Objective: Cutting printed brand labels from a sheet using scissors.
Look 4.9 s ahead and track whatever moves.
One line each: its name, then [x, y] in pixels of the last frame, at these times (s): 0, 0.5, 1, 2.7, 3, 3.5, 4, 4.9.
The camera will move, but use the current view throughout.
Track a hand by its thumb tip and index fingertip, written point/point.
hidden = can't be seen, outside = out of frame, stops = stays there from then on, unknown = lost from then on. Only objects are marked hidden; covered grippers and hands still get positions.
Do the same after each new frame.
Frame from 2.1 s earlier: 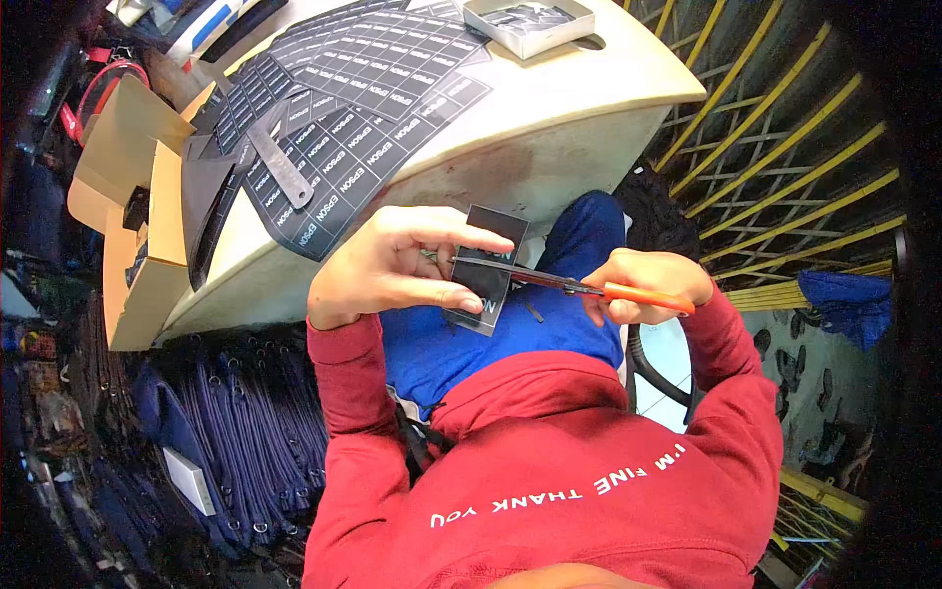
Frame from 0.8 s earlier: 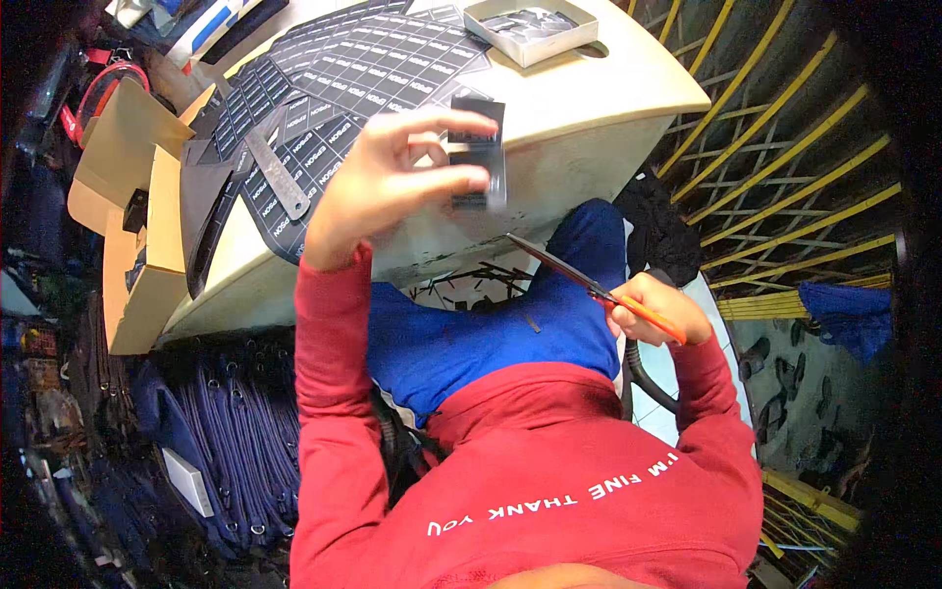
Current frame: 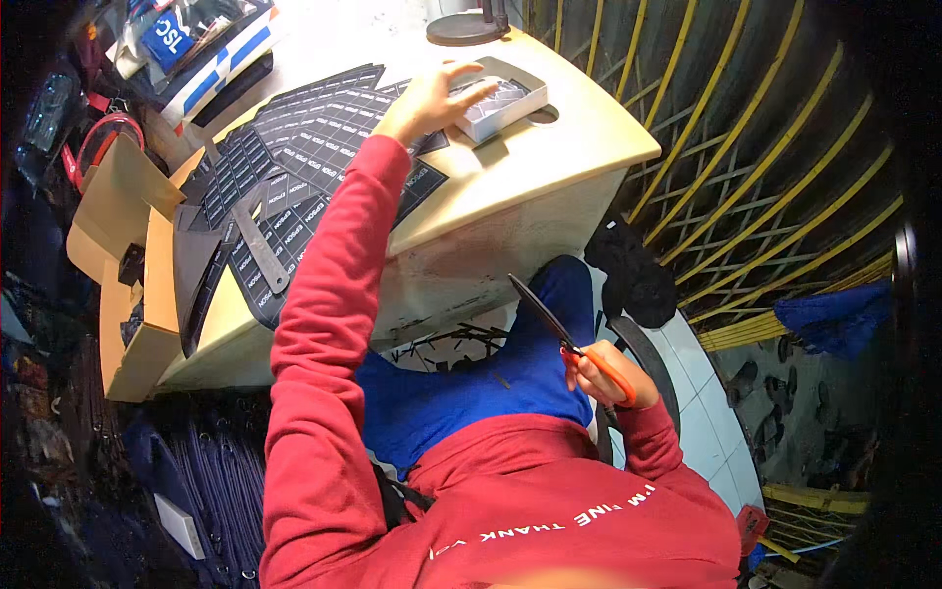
orange-handled scissors: [568, 349] [563, 355] [564, 381] [561, 277] [592, 288] [562, 271] [559, 265] [553, 265]
short black label piece: [490, 150] [509, 158] [525, 118] hidden hidden hidden hidden hidden
black EPSON label sheet: [336, 143] [336, 143] [336, 143] [416, 194] [457, 221] [457, 250] [446, 220] [406, 191]
left hand: [494, 91]/[482, 73] [512, 167]/[508, 153] [533, 124]/[529, 107] [462, 272]/[454, 214] [439, 297]/[466, 277] [365, 288]/[373, 291] [431, 300]/[444, 284] [471, 236]/[471, 228]
right hand: [579, 361]/[578, 390] [570, 365]/[569, 393] [569, 393]/[562, 418] [550, 290]/[539, 305] [579, 296]/[563, 311] [550, 281]/[531, 296] [536, 271]/[521, 282] [532, 283]/[530, 293]

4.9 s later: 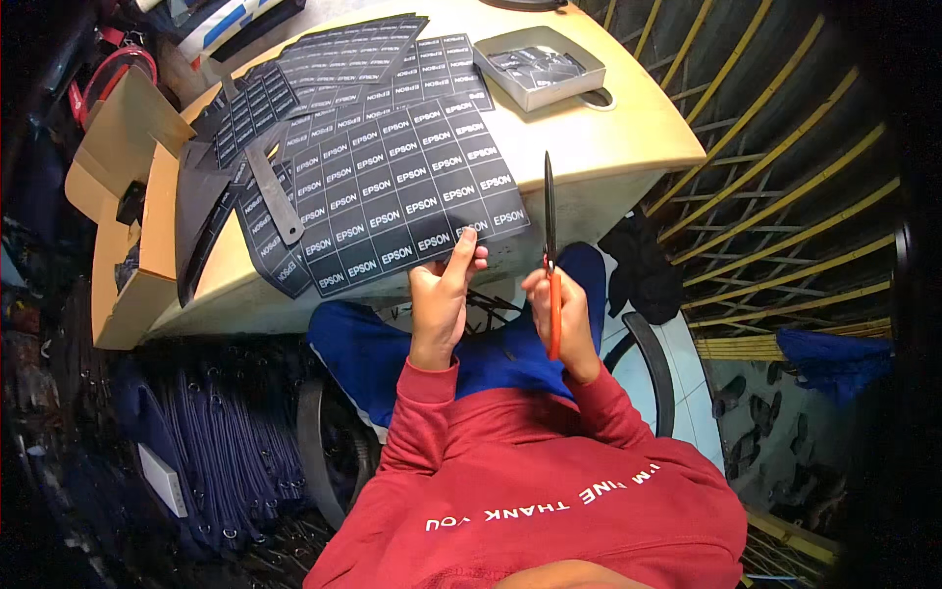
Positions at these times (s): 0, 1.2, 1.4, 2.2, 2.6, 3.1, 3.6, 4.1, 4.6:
orange-handled scissors: [552, 265] [500, 272] [500, 272] [499, 275] [498, 276] [496, 277] [495, 266] stops
black EPSON label sheet: [405, 191] [385, 173] stops
left hand: [470, 236]/[470, 228] [469, 216]/[464, 207] stops
right hand: [531, 283]/[529, 293] [506, 290]/[486, 310] [507, 293]/[489, 311] [502, 290]/[504, 326] [499, 291]/[507, 328] [495, 292]/[502, 330] [494, 277]/[486, 311] stops

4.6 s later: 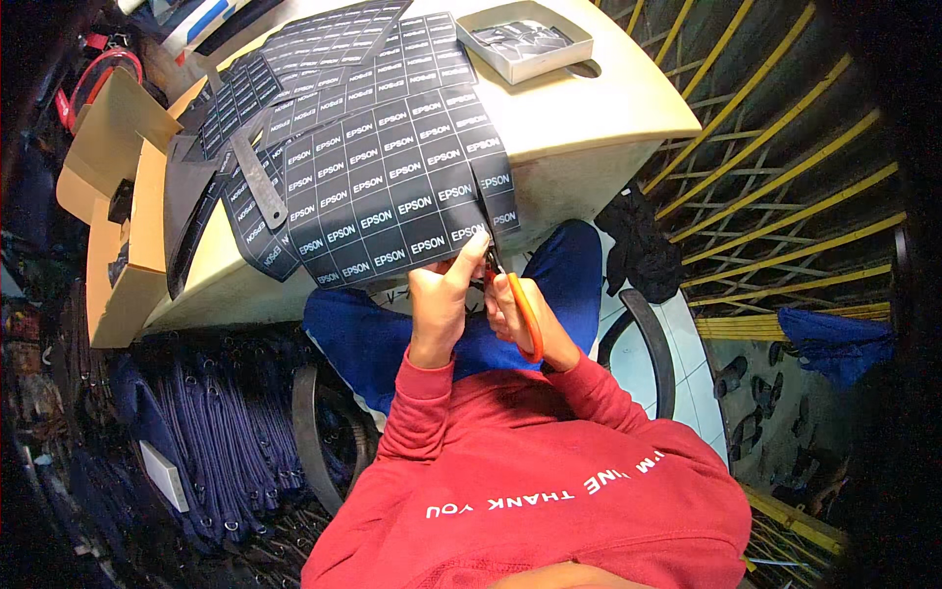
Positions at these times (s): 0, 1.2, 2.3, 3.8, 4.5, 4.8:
orange-handled scissors: [499, 268] [493, 261] [498, 252] [501, 247] stops
black EPSON label sheet: [395, 184] [394, 187] [403, 190] [406, 198] stops
left hand: [481, 236]/[475, 238] [462, 236]/[448, 221] [468, 248]/[455, 230] [473, 269]/[464, 249] [471, 269]/[460, 250] [473, 272]/[468, 262]
right hand: [499, 277]/[498, 315] [495, 274]/[486, 307] [497, 258]/[495, 299] [499, 252]/[489, 295] [496, 253]/[494, 302] [499, 251]/[491, 291]

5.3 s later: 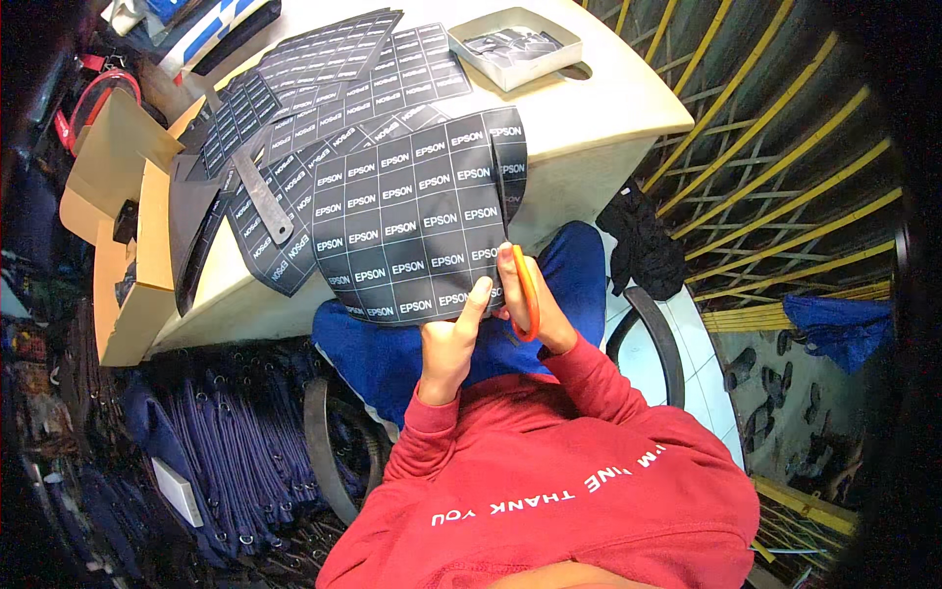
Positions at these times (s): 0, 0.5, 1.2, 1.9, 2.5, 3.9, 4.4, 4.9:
orange-handled scissors: [508, 241] [508, 241] [515, 230] [514, 231] [512, 230] [508, 221] stops
black EPSON label sheet: [415, 219] [415, 219] [422, 230] [419, 230] [418, 230] [432, 204] stops
left hand: [485, 285]/[483, 276] [484, 288]/[480, 277] [493, 302]/[488, 290] [489, 301]/[472, 282] [488, 301]/[469, 282] [473, 162]/[517, 137] [474, 175]/[524, 147] [476, 180]/[524, 148]
right hand: [504, 248]/[493, 285] [504, 247]/[500, 290] [516, 235]/[505, 269] [508, 236]/[505, 269] [506, 236]/[508, 276] [503, 228]/[511, 270] stops

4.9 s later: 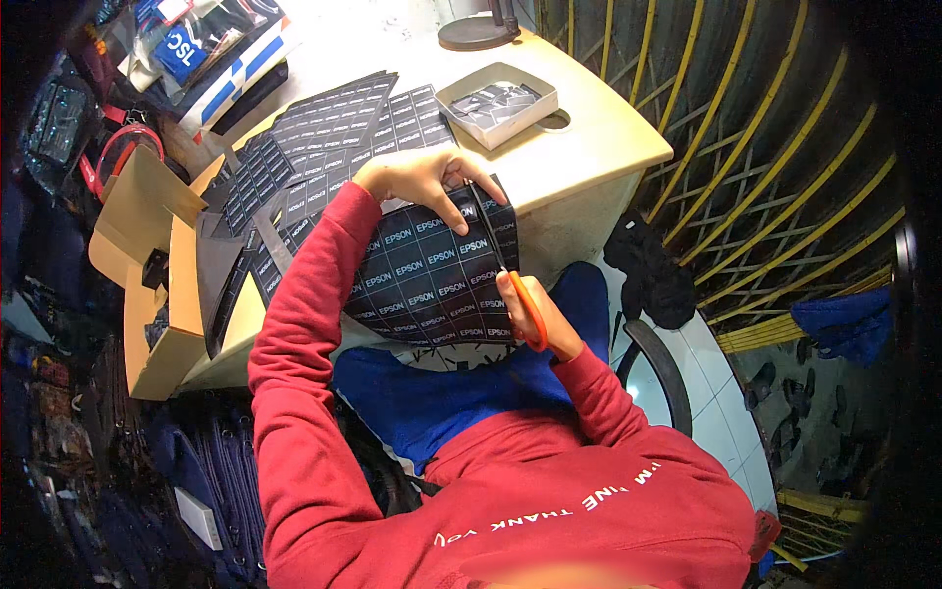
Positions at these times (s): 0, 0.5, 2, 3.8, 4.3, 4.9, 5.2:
orange-handled scissors: [503, 269] [512, 273] [374, 407] [495, 317] [518, 354] stops
black EPSON label sheet: [430, 265] [414, 257] [351, 200] stops
long black EPSON label strip: hidden hidden [323, 167] [362, 324] [400, 345] [414, 356] [414, 356]
left hand: [466, 237]/[508, 203] [435, 206]/[470, 169] [290, 176]/[286, 155] [372, 340]/[352, 279] [401, 388]/[414, 318] [412, 393]/[435, 336] [411, 391]/[436, 338]
right hand: [501, 274]/[513, 312] [515, 279]/[524, 317] [456, 509]/[434, 442] [490, 359]/[491, 326] [537, 396]/[539, 372] [528, 398]/[548, 380] [526, 393]/[553, 376]

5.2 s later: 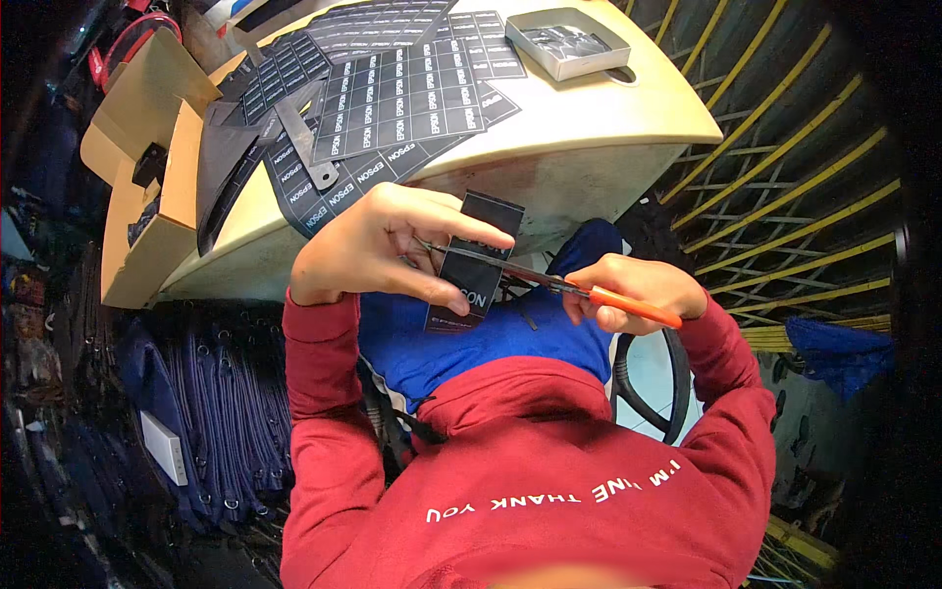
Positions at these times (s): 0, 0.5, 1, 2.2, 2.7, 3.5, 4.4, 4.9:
orange-handled scissors: [574, 289] [573, 292] [571, 287] [638, 206] [583, 186] [601, 293] [582, 297] [581, 298]
long black EPSON label strip: [473, 261] [474, 261] [460, 284] [549, 142] [521, 210] [463, 249] [482, 271] [485, 268]
left hand: [458, 303]/[504, 243] [459, 319]/[501, 240] [458, 307]/[495, 229] [554, 140]/[548, 62] [539, 236]/[529, 163] [469, 285]/[479, 194] [495, 306]/[515, 215] [496, 305]/[520, 214]
right hand: [583, 323]/[596, 315] [574, 319]/[601, 316] [572, 319]/[608, 311] [619, 240]/[598, 236] [542, 215]/[549, 220] [628, 337]/[603, 318] [593, 333]/[587, 329] [587, 330]/[590, 330]

